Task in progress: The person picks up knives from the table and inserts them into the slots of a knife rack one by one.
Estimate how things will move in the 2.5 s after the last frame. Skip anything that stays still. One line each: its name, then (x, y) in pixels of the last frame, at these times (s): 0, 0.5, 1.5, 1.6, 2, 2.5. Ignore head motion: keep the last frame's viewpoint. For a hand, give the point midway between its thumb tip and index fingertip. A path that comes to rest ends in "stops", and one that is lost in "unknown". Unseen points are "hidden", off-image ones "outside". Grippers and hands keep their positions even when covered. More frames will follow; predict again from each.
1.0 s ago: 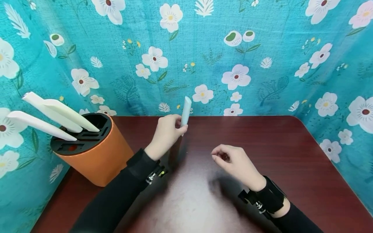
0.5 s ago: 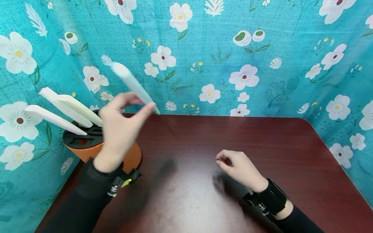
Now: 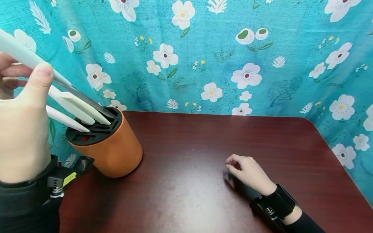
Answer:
knife with light blue handle: (105, 89) (47, 77) (50, 78) (51, 78) (46, 79) (69, 92)
right hand: (222, 166) (226, 170) stops

